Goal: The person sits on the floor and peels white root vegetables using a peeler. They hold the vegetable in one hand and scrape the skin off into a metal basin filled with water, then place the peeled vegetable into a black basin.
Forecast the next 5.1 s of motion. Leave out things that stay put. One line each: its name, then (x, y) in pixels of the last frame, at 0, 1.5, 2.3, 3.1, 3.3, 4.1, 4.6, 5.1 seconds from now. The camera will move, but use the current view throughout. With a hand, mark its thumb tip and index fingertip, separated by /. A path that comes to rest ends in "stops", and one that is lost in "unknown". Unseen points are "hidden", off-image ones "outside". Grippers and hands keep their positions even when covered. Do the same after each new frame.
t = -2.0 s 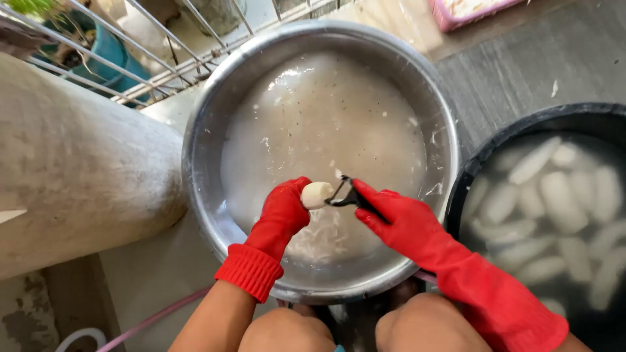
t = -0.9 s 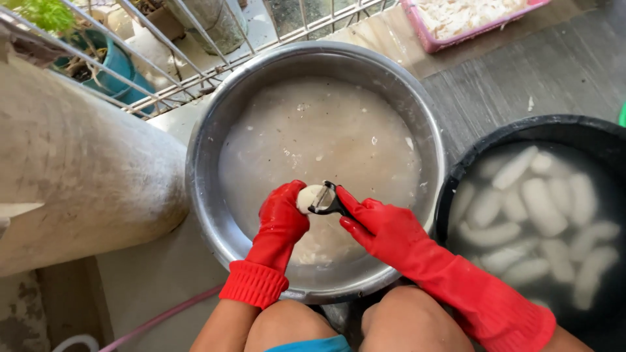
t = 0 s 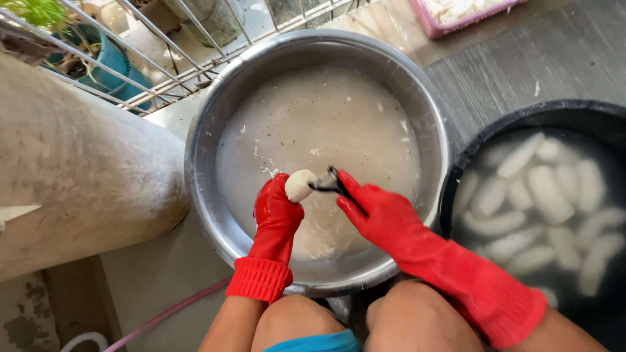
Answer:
long white root vegetable: (299, 186) (330, 214) (353, 167) (331, 151) (321, 143) (294, 169) (278, 178) (308, 177)
black Y-shaped peeler: (338, 189) (358, 191) (377, 158) (355, 161) (336, 188) (412, 216) (469, 229) (469, 229)
yellow-handled straight peeler: hidden hidden hidden hidden hidden hidden (483, 285) (497, 267)
left hand: (292, 205)/(289, 180) (325, 234)/(329, 200) (392, 199)/(369, 172) (360, 209)/(316, 136) (344, 198)/(305, 135) (302, 175)/(296, 166) (292, 188)/(295, 164) (323, 210)/(310, 162)
right hand: (341, 202)/(339, 175) (364, 186)/(353, 185) (387, 164)/(380, 148) (357, 195)/(356, 160) (348, 223)/(342, 187) (419, 234)/(423, 211) (506, 258)/(503, 257) (509, 284)/(511, 275)

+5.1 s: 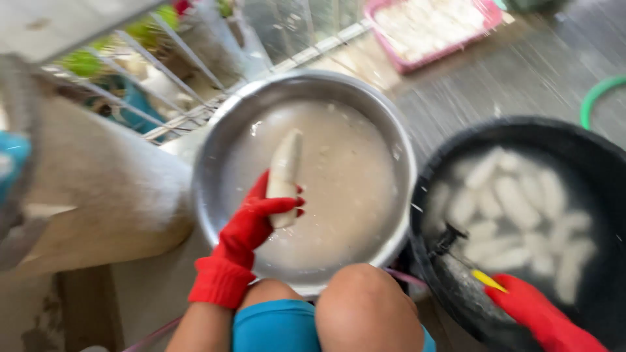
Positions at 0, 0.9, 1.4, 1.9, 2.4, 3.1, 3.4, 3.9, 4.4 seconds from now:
long white root vegetable: (285, 178) (266, 191) (265, 179) (271, 178) (266, 180) (271, 183) (276, 186) (267, 174) (268, 175)
yellow-handled straight peeler: (476, 274) (312, 169) (298, 199) (308, 175) (302, 200) (316, 171) (315, 166) (302, 195) (313, 171)
left hand: (295, 202)/(288, 168) (288, 222)/(267, 167) (289, 216)/(263, 160) (291, 217)/(268, 171) (289, 223)/(280, 175) (295, 217)/(270, 166) (297, 219)/(273, 168) (278, 207)/(271, 161) (275, 203)/(274, 161)
right hand: (486, 288)/(490, 281) (327, 196)/(329, 170) (316, 217)/(314, 194) (327, 193)/(330, 176) (324, 215)/(316, 192) (334, 191)/(330, 164) (334, 188)/(340, 168) (316, 218)/(315, 193) (328, 194)/(332, 172)

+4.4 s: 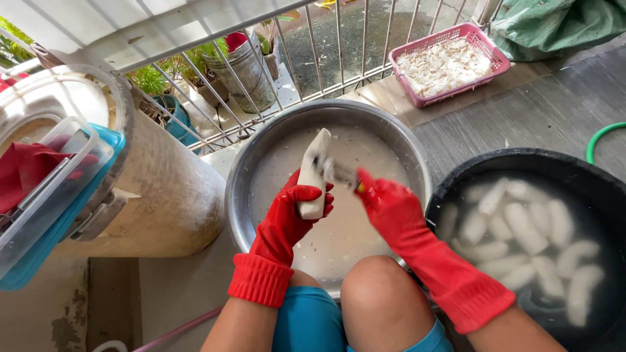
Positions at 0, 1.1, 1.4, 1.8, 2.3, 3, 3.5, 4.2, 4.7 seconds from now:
long white root vegetable: (313, 174) (311, 167) (310, 169) (310, 169) (309, 169) (332, 183) (334, 184) (325, 177) (330, 187)
yellow-handled straight peeler: (346, 176) (341, 197) (345, 181) (341, 197) (356, 180) (364, 153) (337, 163) (348, 161) (338, 162)
left hand: (320, 194)/(316, 165) (297, 165)/(310, 170) (297, 168)/(314, 177) (299, 167)/(315, 175) (296, 165)/(318, 175) (328, 173)/(332, 179) (332, 174)/(334, 179) (316, 172)/(334, 183) (325, 177)/(334, 185)
right hand: (358, 196)/(362, 178) (350, 215)/(350, 193) (356, 201)/(361, 181) (350, 215)/(348, 191) (363, 203)/(367, 181) (377, 174)/(383, 156) (352, 180)/(362, 170) (356, 185)/(363, 166) (352, 177)/(359, 161)

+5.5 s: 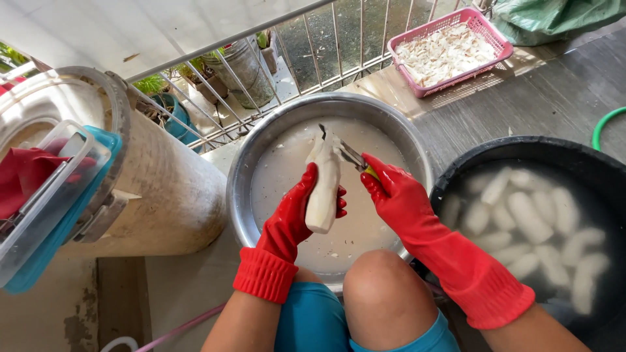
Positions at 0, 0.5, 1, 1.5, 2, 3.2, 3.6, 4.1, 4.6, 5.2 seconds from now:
long white root vegetable: (324, 183) (318, 179) (313, 175) (313, 176) (308, 179) (330, 194) (311, 208) (312, 227) (312, 222) (292, 212)
yellow-handled straight peeler: (353, 156) (345, 186) (345, 204) (342, 187) (356, 165) (357, 147) (378, 213) (378, 213) (376, 214) (367, 218)
left hand: (309, 167)/(339, 181) (307, 166)/(327, 177) (301, 159)/(326, 172) (295, 163)/(316, 167) (289, 163)/(320, 175) (336, 192)/(345, 186) (315, 227)/(312, 199) (326, 256)/(310, 228) (316, 230)/(314, 234) (304, 212)/(300, 203)
right hand: (363, 181)/(365, 157) (360, 205)/(363, 187) (359, 219)/(354, 199) (354, 202)/(359, 188) (372, 190)/(362, 179) (365, 167)/(368, 149) (386, 226)/(390, 217) (387, 225)/(386, 211) (386, 226)/(386, 213) (384, 221)/(383, 215)

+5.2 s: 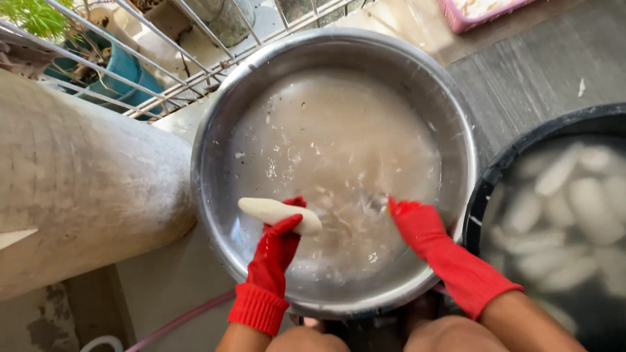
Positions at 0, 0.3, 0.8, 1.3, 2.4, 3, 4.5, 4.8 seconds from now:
long white root vegetable: (281, 215) (286, 201) (395, 196) (553, 226) hidden hidden hidden hidden
yellow-handled straight peeler: (379, 203) (401, 187) (395, 222) hidden (392, 219) (390, 224) (561, 263) (557, 263)
left hand: (298, 215)/(292, 198) (278, 189)/(286, 188) (421, 220)/(403, 194) (474, 204)/(459, 186) (302, 140)/(299, 142) (300, 112)/(306, 117) (289, 213)/(277, 194) (296, 164)/(291, 143)
right hand: (401, 209)/(399, 198) (405, 210)/(411, 198) (401, 233)/(403, 223) (408, 234)/(404, 216) (405, 240)/(405, 212) (405, 239)/(405, 216) (552, 286)/(575, 269) unknown

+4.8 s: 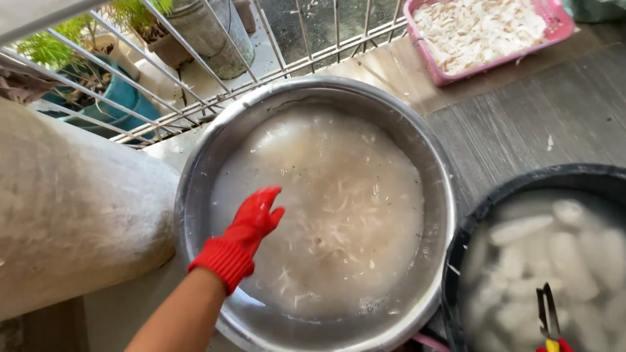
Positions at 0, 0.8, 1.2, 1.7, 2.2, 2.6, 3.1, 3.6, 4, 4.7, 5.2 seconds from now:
black Y-shaped peeler: hidden hidden hidden hidden hidden hidden (592, 290) (322, 295) (288, 297) (304, 280) (304, 272)
yellow-handled straight peeler: (536, 321) (524, 321) (537, 323) (528, 328) (530, 333) (530, 333) (530, 333) (530, 333) hidden hidden hidden
short white root vegetable: hidden hidden hidden hidden (344, 289) (358, 303) (366, 264) (288, 208) (258, 264) (291, 295) (289, 249)
left hand: (281, 209)/(278, 188) (316, 195)/(313, 165) (312, 249)/(295, 239) (355, 292)/(344, 283) (359, 293)/(347, 282) (362, 291)/(366, 289) (371, 264)/(369, 248) (279, 210)/(303, 188) (281, 297)/(271, 224) (263, 298)/(281, 246) (256, 250)/(268, 209)

